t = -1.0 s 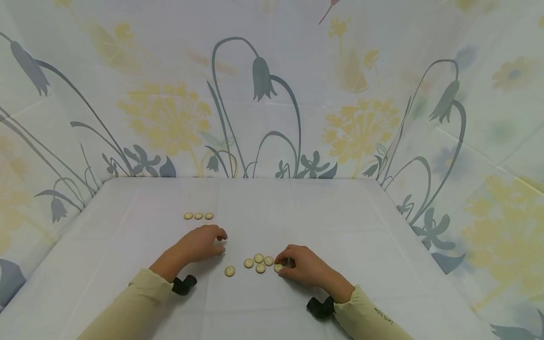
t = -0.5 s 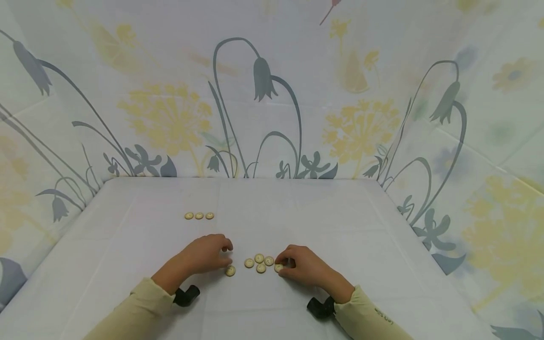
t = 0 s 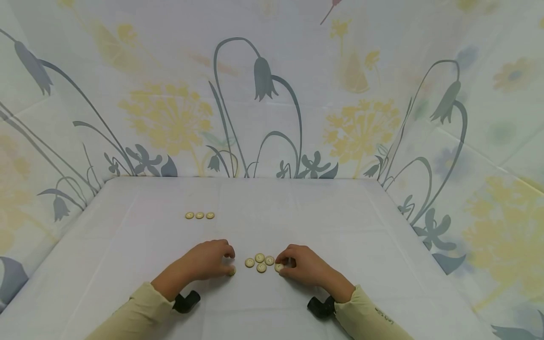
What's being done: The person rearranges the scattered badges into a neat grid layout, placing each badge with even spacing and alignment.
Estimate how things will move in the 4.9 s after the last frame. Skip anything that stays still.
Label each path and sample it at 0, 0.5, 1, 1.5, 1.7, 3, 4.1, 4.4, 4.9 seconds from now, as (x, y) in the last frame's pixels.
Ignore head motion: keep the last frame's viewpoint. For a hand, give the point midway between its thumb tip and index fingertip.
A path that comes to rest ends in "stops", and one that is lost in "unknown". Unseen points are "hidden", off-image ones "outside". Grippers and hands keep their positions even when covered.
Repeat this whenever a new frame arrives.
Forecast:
round cream badge: (232, 269) (231, 270) (231, 270) (231, 269) (231, 267) (220, 247) (207, 231) (206, 227) hidden
left hand: (237, 266) (235, 270) (235, 272) (235, 272) (235, 268) (226, 247) (215, 231) (215, 228) (212, 225)

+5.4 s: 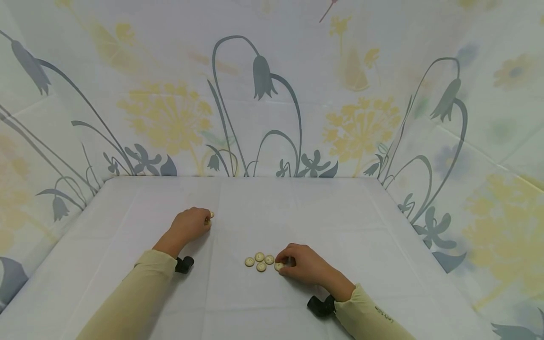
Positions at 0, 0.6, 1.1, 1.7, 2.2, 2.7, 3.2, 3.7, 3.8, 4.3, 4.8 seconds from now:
left hand: (212, 222) (213, 222) (213, 223) (215, 221) (223, 225) (230, 234) (236, 242) (242, 250) (243, 251) (249, 257) (252, 261)

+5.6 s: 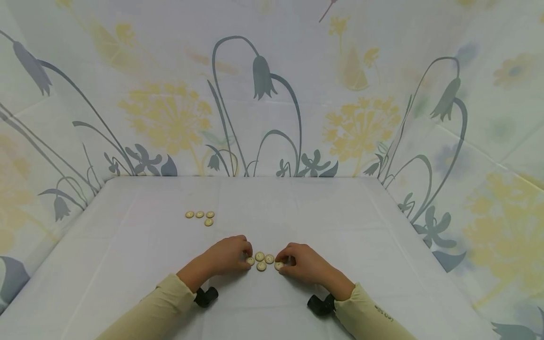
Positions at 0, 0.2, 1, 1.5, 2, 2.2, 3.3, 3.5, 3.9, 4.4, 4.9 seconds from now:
round cream badge: (250, 261) (250, 260) (248, 257) (243, 254) (237, 249) (232, 247) (215, 236) (212, 234) (207, 231) (201, 228) (199, 224)
left hand: (253, 262) (253, 262) (251, 258) (248, 254) (241, 251) (237, 248) (220, 235) (217, 234) (212, 231) (206, 228) (204, 224)

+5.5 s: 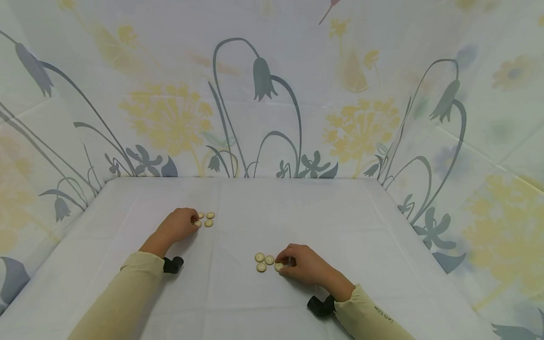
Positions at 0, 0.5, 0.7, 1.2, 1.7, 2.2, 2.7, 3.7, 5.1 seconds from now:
left hand: (202, 223) (201, 223) (201, 223) (201, 223) (202, 222) (211, 223) (222, 228) (239, 239) (258, 252)

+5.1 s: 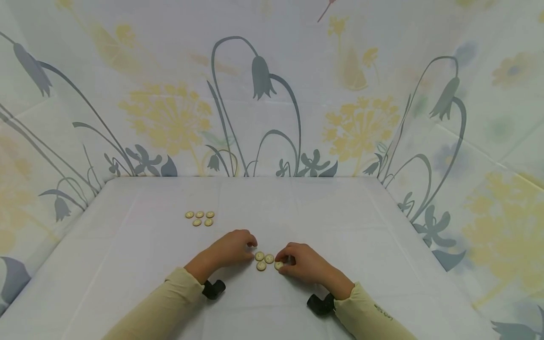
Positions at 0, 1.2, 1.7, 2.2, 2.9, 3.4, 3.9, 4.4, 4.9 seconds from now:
round cream badge: (259, 256) (259, 256) (257, 253) (251, 248) (238, 245) (227, 240) (216, 236) (204, 234) (196, 231)
left hand: (257, 251) (263, 257) (261, 253) (256, 249) (243, 245) (232, 241) (221, 236) (209, 233) (202, 230)

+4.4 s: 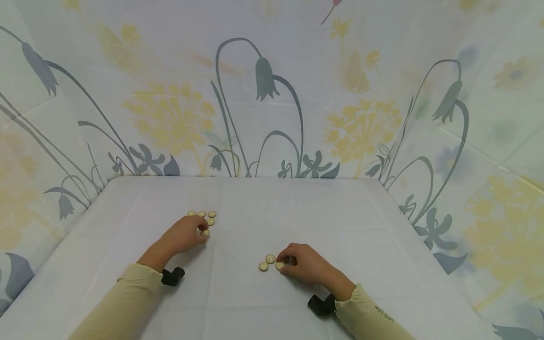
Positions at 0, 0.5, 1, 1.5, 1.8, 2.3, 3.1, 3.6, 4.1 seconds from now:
round cream badge: (206, 233) (198, 230) (193, 227) (190, 224) (189, 222) (189, 221) (189, 221) (189, 221) hidden
left hand: (211, 233) (204, 230) (198, 228) (194, 224) (193, 222) (192, 221) (193, 221) (193, 220) (199, 220)

